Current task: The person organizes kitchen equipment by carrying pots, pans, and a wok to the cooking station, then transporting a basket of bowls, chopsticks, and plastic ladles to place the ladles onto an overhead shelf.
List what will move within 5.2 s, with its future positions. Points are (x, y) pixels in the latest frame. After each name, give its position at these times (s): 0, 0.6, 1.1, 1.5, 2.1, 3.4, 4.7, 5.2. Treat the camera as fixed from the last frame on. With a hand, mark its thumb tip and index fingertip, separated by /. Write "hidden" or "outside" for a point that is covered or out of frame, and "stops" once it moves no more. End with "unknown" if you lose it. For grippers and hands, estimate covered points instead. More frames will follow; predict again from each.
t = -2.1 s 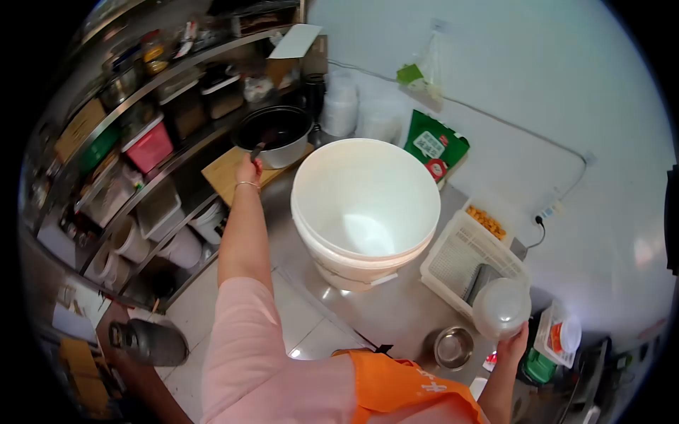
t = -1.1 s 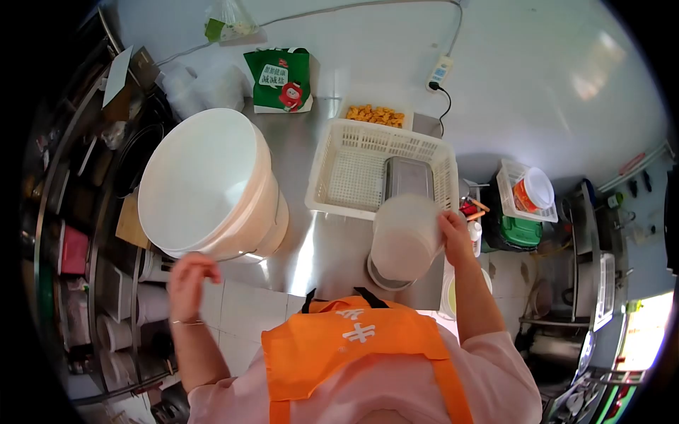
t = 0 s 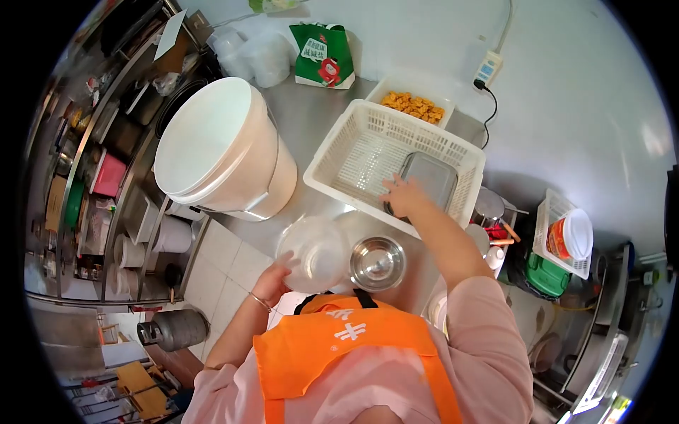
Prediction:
translucent round plastic container: (313, 254) (322, 251) (326, 247) (341, 248) (381, 257) (349, 239) stops
rectangular steel tray: (426, 183) (455, 190) (448, 182) (448, 164) (482, 186) (520, 191) (492, 155) (485, 143)
white perforated plastic basket: (393, 170) (393, 170) (393, 170) (393, 170) (393, 170) (402, 168) (378, 177) (377, 170)
left hand: (288, 268)/(294, 251) (296, 263)/(303, 246) (300, 258)/(307, 241) (312, 258)/(321, 240) (354, 252)/(361, 239) (383, 204)/(388, 194) (346, 213)/(351, 205) (353, 194)/(360, 189)
right hand: (397, 212)/(383, 195) (440, 194)/(439, 178) (469, 189)/(482, 170) (481, 187)/(494, 162) (506, 214)/(518, 197) (531, 217)/(537, 211) (501, 173)/(511, 163) (493, 168)/(502, 162)

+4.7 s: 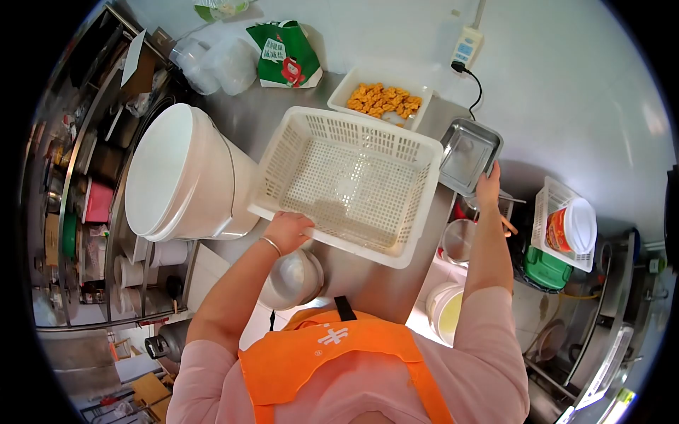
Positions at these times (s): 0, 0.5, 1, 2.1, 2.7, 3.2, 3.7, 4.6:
rectangular steel tray: (468, 156) (460, 141) (474, 139) stops
white perforated plastic basket: (348, 184) (346, 176) (360, 158) (503, 358) (457, 389) (465, 374) (450, 377) (498, 322)
left hand: (305, 235)/(310, 225) (306, 217)/(313, 211) (300, 192)/(304, 184) (476, 346)/(476, 361) (467, 380)/(449, 386) (451, 380)/(437, 379) (419, 382)/(410, 376) (380, 352)/(380, 332)
right hand: (485, 171)/(497, 159) (477, 164)/(488, 156) (476, 182)/(488, 176) unknown

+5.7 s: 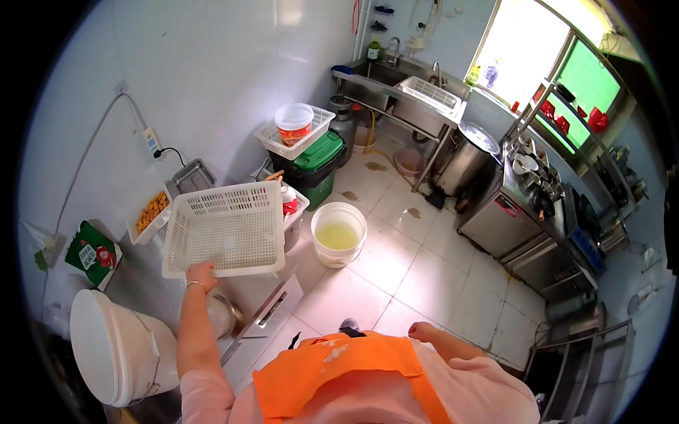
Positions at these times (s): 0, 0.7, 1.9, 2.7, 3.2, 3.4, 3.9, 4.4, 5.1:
translucent round plastic container: (214, 314) (214, 314) (325, 315) (566, 367) (605, 384) hidden hidden hidden hidden
small steel bowl: (225, 317) (225, 317) (332, 324) (557, 371) (596, 383) hidden hidden hidden hidden
white perforated plastic basket: (225, 230) (237, 236) stops
left hand: (213, 276)/(210, 266) (178, 334)/(184, 335) (323, 341)/(319, 333) (575, 367)/(574, 366) (608, 363)/(606, 363) (607, 360)/(605, 361) (607, 358)/(606, 359) (591, 334)/(588, 336) (531, 319)/(529, 320)
right hand: (407, 334)/(409, 332) (376, 340)/(380, 340) (433, 403)/(432, 402) (572, 389)/(569, 389) (606, 392)/(605, 390) unknown

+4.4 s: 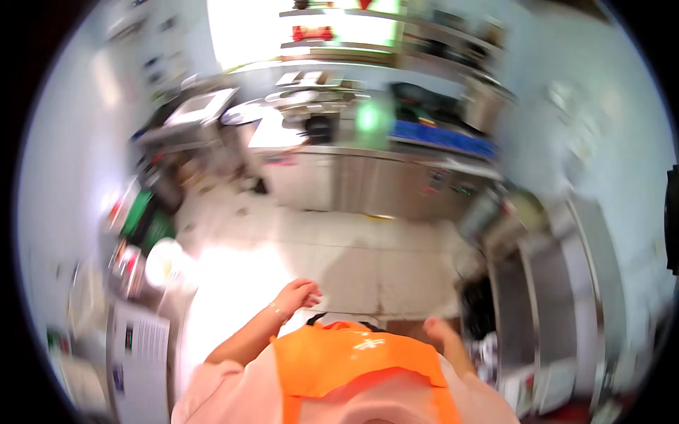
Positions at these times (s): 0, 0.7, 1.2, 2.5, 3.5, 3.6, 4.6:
white perforated plastic basket: (86, 300) (86, 300) (86, 300) (89, 304) (113, 256) (112, 255) (128, 219)
white basket with orange-labelled tub: (118, 219) (118, 219) (118, 219) (118, 219) (126, 224) (125, 222) (125, 195)
left hand: (314, 284)/(318, 288) (187, 299)/(193, 299) (137, 280)/(141, 283) (99, 299)/(102, 302) (119, 259)/(122, 271) (117, 258)/(120, 271) (120, 226)/(121, 229)
right hand: (430, 326)/(428, 325) (311, 264)/(313, 265) (237, 216)/(239, 217) (155, 203)/(157, 203) (125, 216)/(126, 219) (125, 213)/(126, 216) (128, 181)/(129, 183)

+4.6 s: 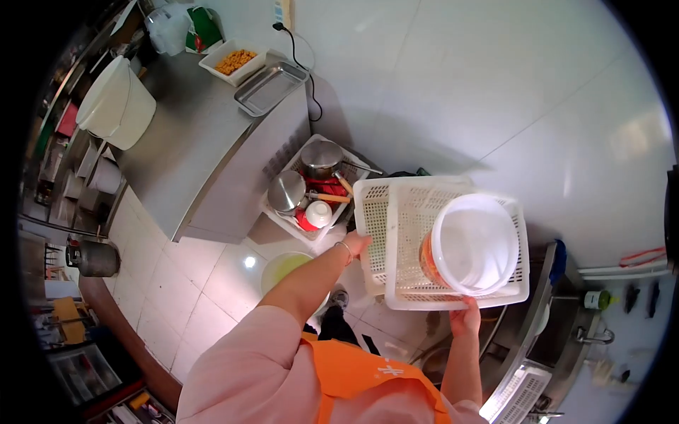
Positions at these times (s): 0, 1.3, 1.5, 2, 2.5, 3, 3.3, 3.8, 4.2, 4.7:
white basket with orange-labelled tub: (458, 244) (427, 232) stops
white basket of red and white dishes: (315, 191) (315, 191) (315, 191) (313, 195) (314, 200) (306, 208) (296, 223) (267, 271) (236, 301) (205, 278)
shiny steel saucepan with wooden handle: (286, 192) (286, 192) (286, 192) (286, 192) (288, 198) (280, 209) (267, 227) (228, 284) (185, 310) (153, 279)
darker steel saucepan with wooden handle: (320, 158) (320, 158) (320, 158) (320, 158) (322, 165) (310, 173) (296, 184) (261, 231) (227, 263) (193, 238)
left hand: (372, 237)/(373, 232) (252, 292)/(257, 293) (254, 275)/(258, 277) (279, 228)/(279, 236) (278, 219)/(282, 233) (274, 230)/(276, 245) (264, 250)/(268, 261) (228, 308)/(233, 313) (183, 329)/(193, 331) (144, 297)/(155, 298)
right hand: (466, 294)/(465, 286) (332, 277)/(333, 273) (323, 190)/(328, 190) (348, 158)/(358, 156) (340, 150)/(350, 159) (329, 157)/(338, 164) (315, 167)/(325, 172) (290, 200)/(297, 207) (283, 221)/(278, 238) (252, 197)/(248, 218)

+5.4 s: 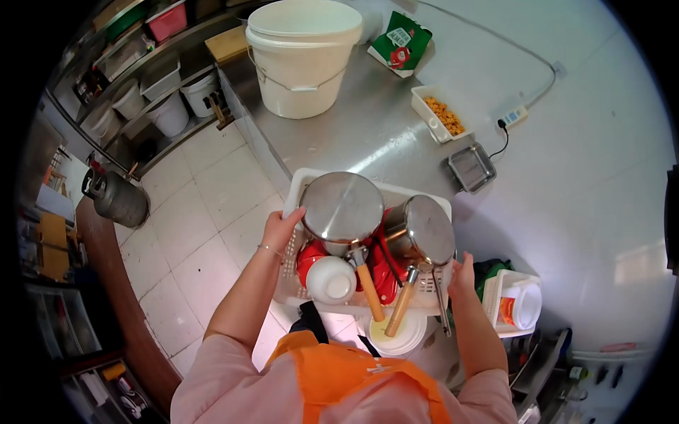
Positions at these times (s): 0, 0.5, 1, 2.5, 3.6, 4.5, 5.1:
white basket of red and white dishes: (367, 244) (375, 194) (379, 158) (379, 158) (379, 158) (379, 158) hidden
shiny steel saucepan with wooden handle: (342, 210) (358, 148) (356, 111) (351, 93) (409, 82) outside outside
darker steel saucepan with wooden handle: (421, 230) (428, 184) (428, 151) (441, 127) (496, 148) outside hidden
left hand: (302, 206)/(294, 213) (325, 130)/(314, 144) (327, 91)/(317, 93) (357, 143)/(354, 148) (336, 124)/(327, 133) outside outside
right hand: (466, 251)/(443, 254) (468, 210)/(444, 214) (459, 187)/(456, 186) (409, 184)/(420, 178) (429, 210)/(432, 207) outside outside

